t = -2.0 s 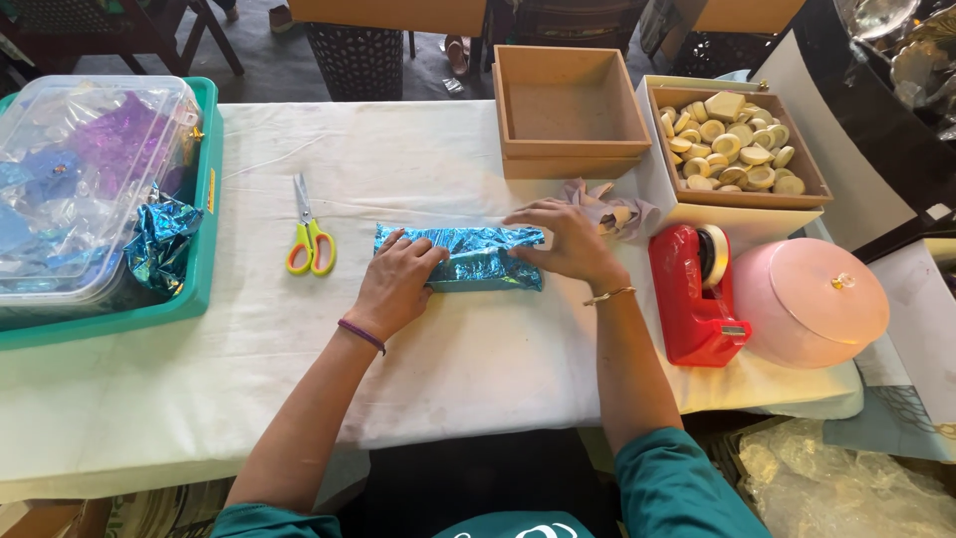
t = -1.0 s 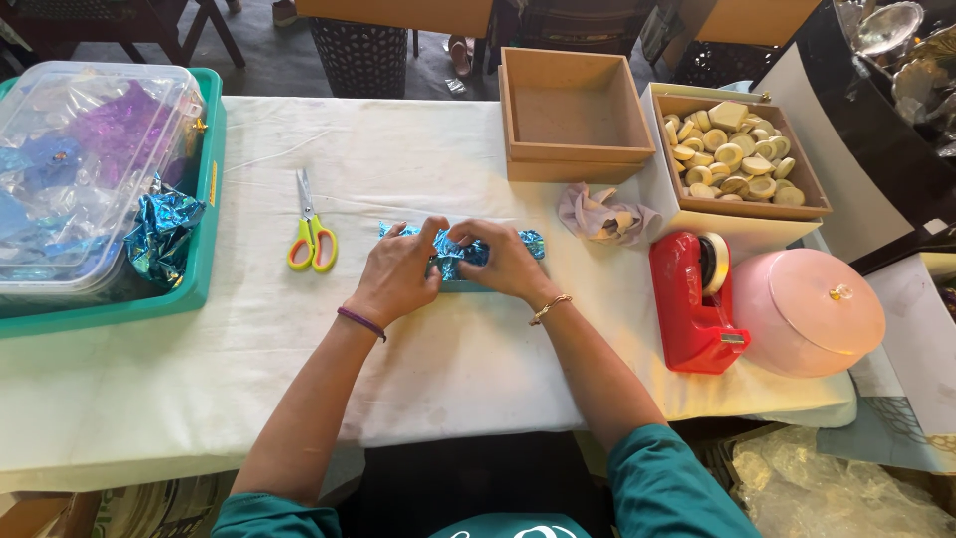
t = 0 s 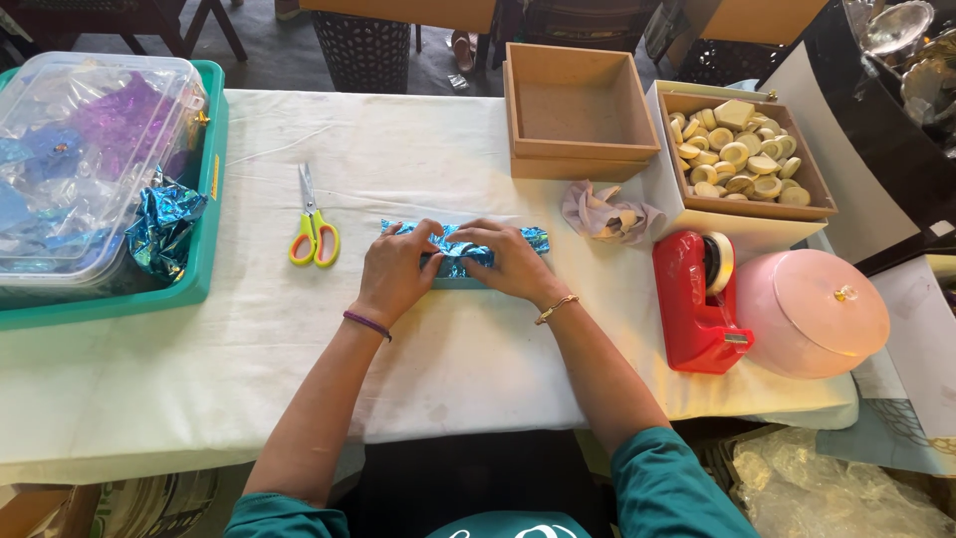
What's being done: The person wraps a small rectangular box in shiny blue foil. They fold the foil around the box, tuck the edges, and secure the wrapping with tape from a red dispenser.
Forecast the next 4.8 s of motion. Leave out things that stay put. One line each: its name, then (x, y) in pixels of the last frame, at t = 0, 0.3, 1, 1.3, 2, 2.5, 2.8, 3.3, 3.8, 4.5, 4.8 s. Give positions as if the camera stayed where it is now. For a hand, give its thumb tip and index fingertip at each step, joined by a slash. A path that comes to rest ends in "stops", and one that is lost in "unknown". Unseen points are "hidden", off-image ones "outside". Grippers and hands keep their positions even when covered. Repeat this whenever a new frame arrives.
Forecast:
left hand: (440, 256)/(440, 234) (447, 254)/(439, 238) (446, 258)/(451, 233) (453, 249)/(452, 244) (453, 293)/(450, 250) (440, 280)/(448, 253) (452, 272)/(459, 237) (456, 272)/(462, 240) (457, 269)/(461, 239) (457, 269)/(462, 240) (458, 269)/(456, 248)
right hand: (464, 260)/(448, 239) (468, 246)/(455, 232) (465, 251)/(459, 230) (463, 256)/(463, 228) (468, 280)/(466, 243) (473, 281)/(464, 250) (471, 272)/(468, 250) (542, 233)/(523, 203) (527, 231)/(516, 210) (530, 241)/(523, 241) (541, 247)/(543, 241)

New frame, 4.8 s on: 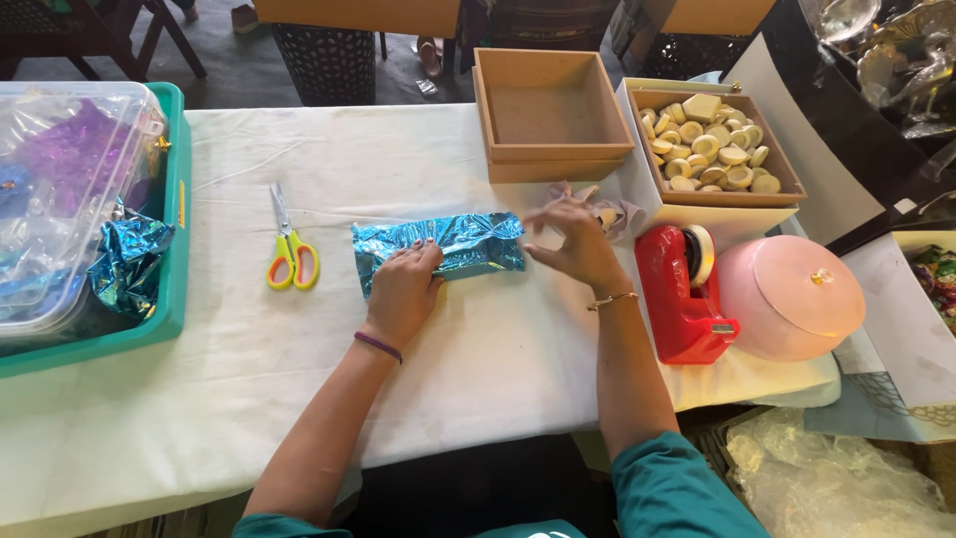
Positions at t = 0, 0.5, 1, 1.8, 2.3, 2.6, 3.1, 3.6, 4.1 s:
right hand: (522, 252)/(523, 246) (512, 233)/(511, 239) (494, 240)/(484, 237) (553, 232)/(552, 226) (521, 216)/(537, 178) (507, 208)/(523, 148) (551, 193)/(562, 169) (503, 233)/(492, 201) (519, 215)/(528, 210)

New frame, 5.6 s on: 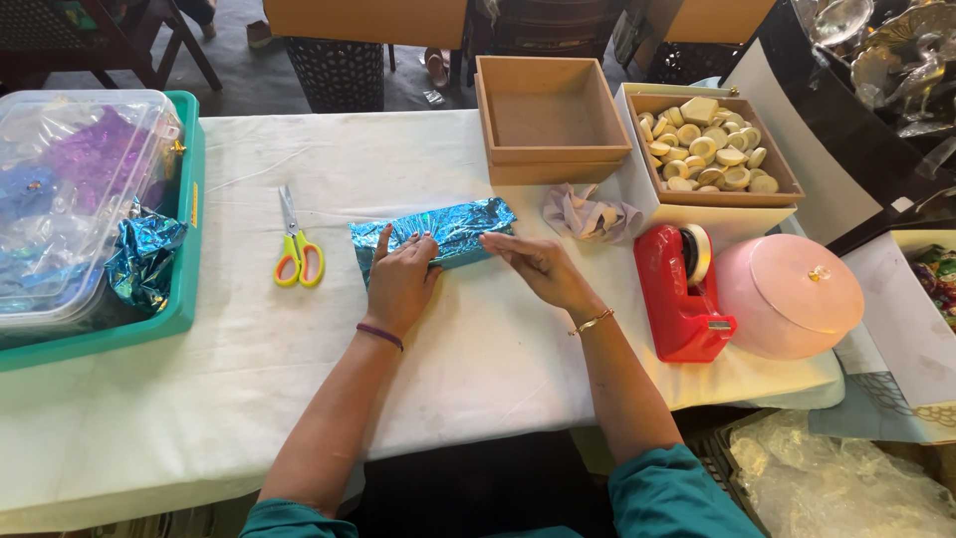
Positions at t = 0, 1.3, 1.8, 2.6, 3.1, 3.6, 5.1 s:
left hand: (436, 267)/(432, 251) (380, 251)/(341, 211) (377, 240)/(373, 223) (429, 239)/(429, 232) (415, 225)/(414, 228) (427, 235)/(423, 236) (423, 229)/(418, 235)
right hand: (500, 254)/(486, 240) (444, 261)/(436, 232) (442, 262)/(438, 233) (446, 262)/(440, 239) stops

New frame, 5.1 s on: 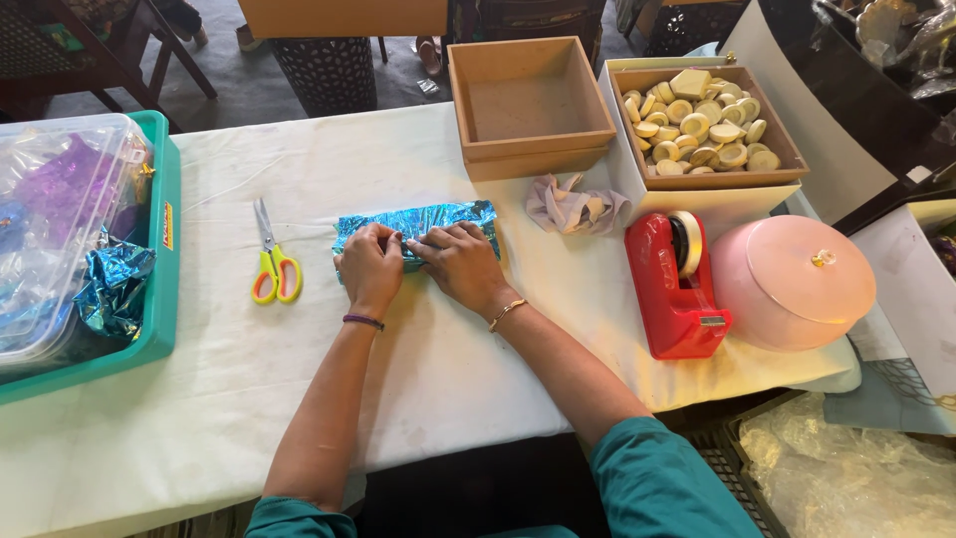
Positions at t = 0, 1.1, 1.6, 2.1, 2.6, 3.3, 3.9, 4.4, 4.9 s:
left hand: (398, 235)/(394, 242) (389, 244)/(379, 219) (410, 263)/(389, 236) (409, 267)/(385, 232) (408, 265)/(397, 242) (417, 265)/(403, 245) (412, 258)/(414, 236) stops
right hand: (424, 267)/(408, 244) (424, 269)/(424, 235) (403, 262)/(402, 230) (409, 233)/(410, 230) (474, 249)/(461, 257) (374, 413)/(372, 401) outside outside (438, 265)/(422, 214)

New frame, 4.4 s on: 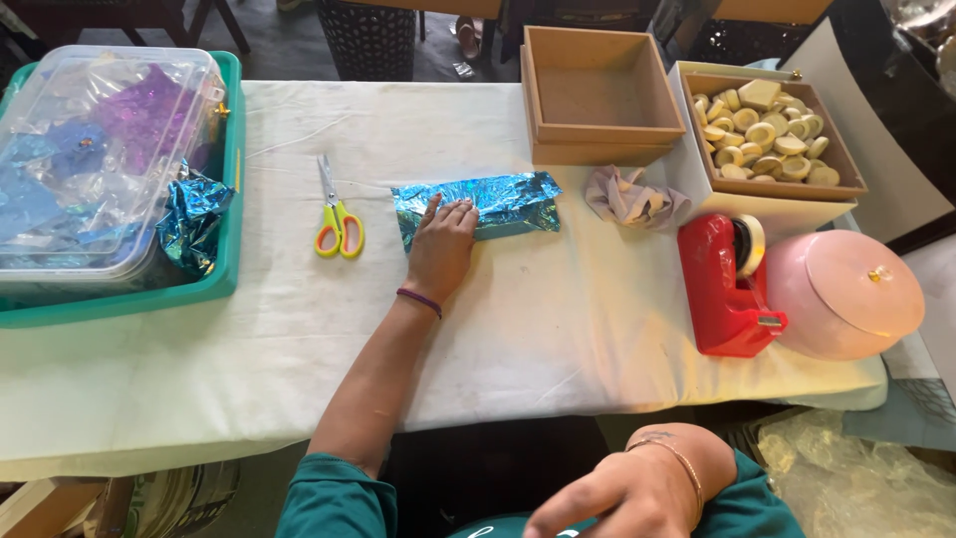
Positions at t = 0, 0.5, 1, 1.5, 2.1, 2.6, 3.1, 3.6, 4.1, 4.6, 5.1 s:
piece of clear tape: hidden hidden hidden hidden hidden (766, 283) (762, 323) (630, 263) (504, 205) (494, 187) (494, 204)
left hand: (469, 234)/(476, 210) (469, 233)/(475, 206) (479, 238)/(484, 201) (483, 224)/(487, 208) (483, 226)/(486, 204) (482, 226)/(487, 202) (484, 227)/(487, 202) (483, 228)/(486, 204) (483, 230)/(494, 182) (483, 230)/(487, 172) (481, 230)/(485, 174)
right hand: outside (498, 239)/(491, 187) (500, 233)/(497, 216) (735, 253)/(739, 255) (767, 300)/(767, 302) (784, 301)/(781, 301) (772, 326)/(799, 320) (660, 311)/(662, 305) (504, 202)/(517, 174) (493, 183)/(506, 159) (491, 206)/(512, 189)

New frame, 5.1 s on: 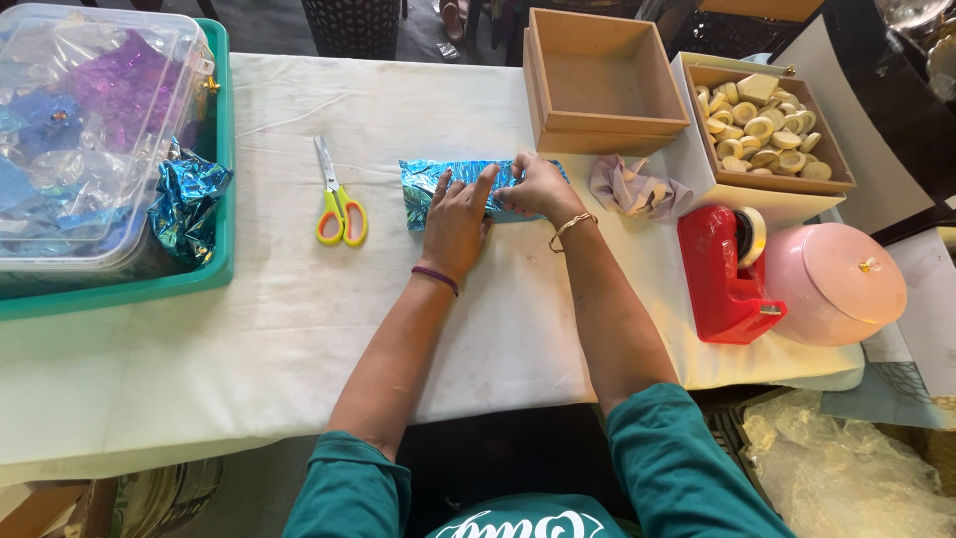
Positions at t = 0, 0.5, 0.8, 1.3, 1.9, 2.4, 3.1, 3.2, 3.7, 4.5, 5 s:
box wrapped in shiny blue foil: (481, 193) (481, 190) (479, 191) (479, 192) (481, 192) (474, 205) (574, 162) (569, 160) (607, 156) (620, 166) (618, 151)
left hand: (486, 220)/(494, 162) (486, 218)/(492, 165) (486, 217)/(492, 169) (486, 218)/(494, 170) (487, 217)/(491, 196) (486, 245)/(490, 141) (530, 191)/(485, 139) (524, 219)/(503, 173) (523, 203)/(519, 140) (546, 222)/(564, 182) (523, 214)/(537, 192)
right hand: (495, 194)/(516, 178) (505, 191)/(511, 194) (502, 194)/(513, 199) (517, 194)/(553, 209) (513, 229)/(530, 247) (504, 240)/(509, 252) (579, 183)/(582, 166) (580, 183)/(582, 167) (632, 174)/(618, 153) (642, 182)/(622, 155) (639, 164)/(628, 161)

